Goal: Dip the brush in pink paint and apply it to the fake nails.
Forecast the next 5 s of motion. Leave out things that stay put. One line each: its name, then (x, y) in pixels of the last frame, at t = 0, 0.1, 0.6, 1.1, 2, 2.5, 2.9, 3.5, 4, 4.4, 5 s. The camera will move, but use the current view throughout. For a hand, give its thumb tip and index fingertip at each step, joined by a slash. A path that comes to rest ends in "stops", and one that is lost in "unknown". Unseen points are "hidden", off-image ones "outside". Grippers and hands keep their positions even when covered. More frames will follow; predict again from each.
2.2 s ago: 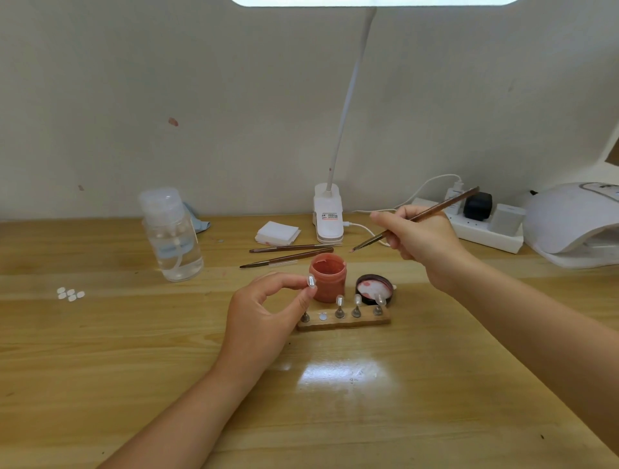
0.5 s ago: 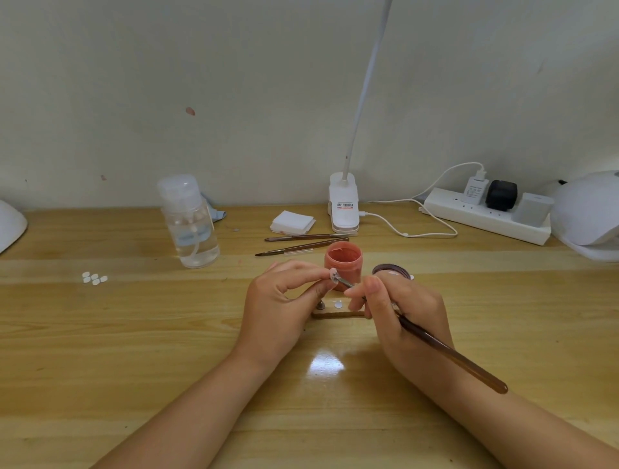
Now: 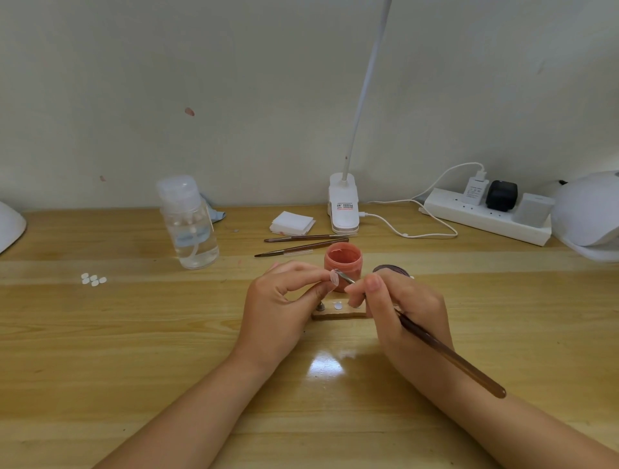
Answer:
brown nail art brush: (418, 331) (415, 330) (418, 327) (423, 327) (421, 336) (414, 333) (427, 336) (426, 330) (426, 329) (433, 332) (428, 334)
right hand: (374, 265)/(345, 286) (364, 269)/(342, 285) (368, 267)/(345, 281) (374, 266)/(345, 283) (379, 269)/(345, 290) (370, 267)/(344, 282) (383, 271)/(348, 295) (380, 268)/(351, 287) (380, 269)/(349, 289) (378, 272)/(349, 300) (379, 271)/(349, 293)

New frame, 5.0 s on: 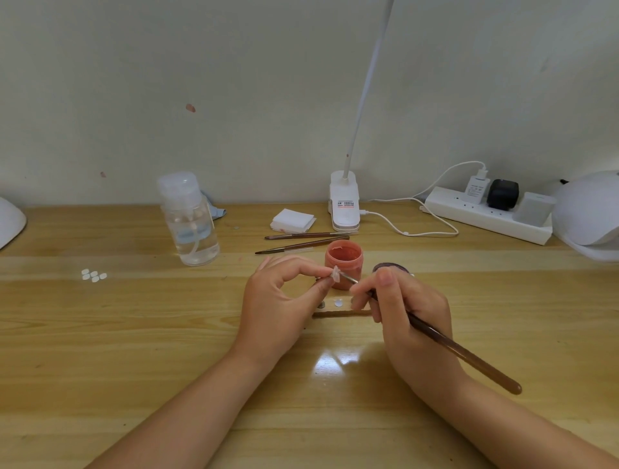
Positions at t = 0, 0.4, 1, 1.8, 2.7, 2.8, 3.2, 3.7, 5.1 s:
brown nail art brush: (428, 331) (437, 329) (430, 209) (365, 214) (404, 204) (407, 204) (427, 209) (431, 312) (427, 319)
fake nail on a metal peg: (336, 276) (333, 273) (327, 264) (327, 267) stops
left hand: (339, 278)/(341, 272) (340, 276)/(341, 270) (338, 272)/(342, 259) (337, 271)/(340, 266) stops
right hand: (380, 268)/(350, 290) (380, 268)/(360, 288) (372, 187)/(395, 220) (334, 216)/(355, 232) (377, 199)/(392, 212) (382, 201)/(395, 212) (399, 198)/(412, 215) (392, 249)/(356, 274) (385, 261)/(357, 289)

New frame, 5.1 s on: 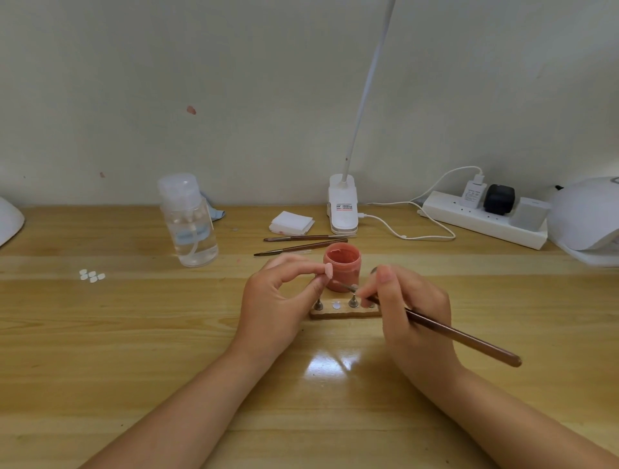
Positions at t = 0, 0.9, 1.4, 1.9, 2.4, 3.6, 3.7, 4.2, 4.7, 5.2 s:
brown nail art brush: (424, 321) (427, 322) (419, 324) (412, 321) (410, 319) (461, 293) (462, 292) (467, 289) stops
fake nail on a metal peg: (328, 272) (329, 270) (328, 271) (328, 273) (327, 273) (330, 281) (337, 284) (341, 294) (339, 298) (327, 298)
left hand: (331, 275)/(337, 267) (328, 276)/(336, 264) (330, 276)/(335, 265) (330, 276)/(335, 267) (332, 277)/(337, 267) (339, 278)/(342, 279) (340, 283)/(345, 285) (349, 298)/(340, 272) (357, 315)/(341, 278) (356, 310)/(351, 294)
right hand: (383, 263)/(355, 291) (381, 266)/(357, 296) (377, 263)/(355, 293) (372, 263)/(350, 285) (373, 261)/(347, 283) (435, 245)/(399, 272) (436, 245)/(401, 271) (440, 240)/(406, 266) stops

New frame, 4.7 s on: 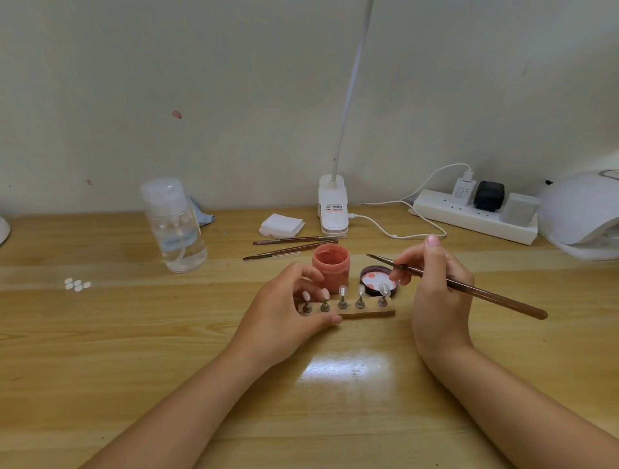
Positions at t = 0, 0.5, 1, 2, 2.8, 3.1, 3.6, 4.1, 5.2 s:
brown nail art brush: (456, 285) (453, 285) (451, 285) (360, 213) (384, 202) (395, 211) (420, 207) (408, 317) (393, 324)
fake nail on a metal peg: (325, 300) (312, 300) stops
fake nail on a metal peg: (342, 298) (330, 298) (333, 300) (309, 269) (311, 270) (312, 270) (313, 270) (314, 273) (314, 276)
wooden nail display base: (347, 310) (337, 314) stops
left hand: (345, 316)/(328, 280) (345, 312)/(339, 295) (341, 306)/(343, 300) (319, 278)/(321, 271) stops
right hand: (429, 238)/(395, 265) (426, 237)/(395, 265) (422, 238)/(392, 265) (313, 212)/(342, 232) (341, 193)/(372, 218) (353, 197)/(381, 223) (379, 185)/(394, 218) (345, 266)/(336, 278) (343, 271)/(329, 282)

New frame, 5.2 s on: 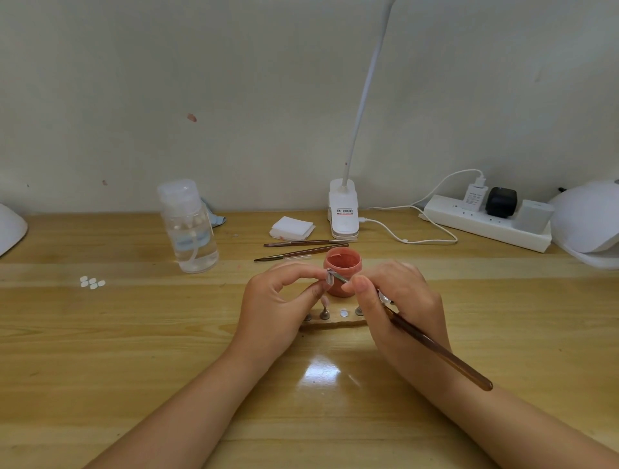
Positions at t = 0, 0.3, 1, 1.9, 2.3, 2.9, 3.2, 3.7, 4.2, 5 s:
brown nail art brush: (408, 329) (408, 328) (410, 330) (435, 328) (422, 318) (435, 329) (409, 324) (410, 329) (419, 324) (408, 323)
right hand: (358, 274)/(343, 285) (359, 274)/(345, 284) (362, 272)/(347, 287) (381, 269)/(353, 298) (379, 262)/(348, 287) (377, 268)/(349, 295) (361, 268)/(341, 288) (361, 271)/(346, 291) (370, 268)/(352, 291) (360, 268)/(343, 285)

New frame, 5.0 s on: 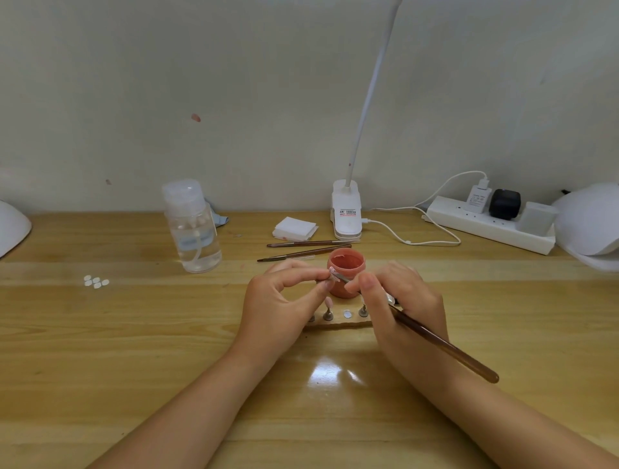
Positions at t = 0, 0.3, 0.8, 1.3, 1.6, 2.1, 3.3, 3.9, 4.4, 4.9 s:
brown nail art brush: (413, 325) (430, 327) (420, 327) (420, 322) (437, 325) (433, 324) (371, 223) (405, 213) (418, 213) (419, 215)
right hand: (365, 269)/(347, 287) (381, 267)/(356, 287) (375, 268)/(352, 289) (378, 264)/(349, 284) (390, 266)/(356, 295) (382, 266)/(356, 288) (334, 224)/(355, 239) (366, 208)/(385, 229) (382, 208)/(398, 226) (383, 206)/(398, 227)

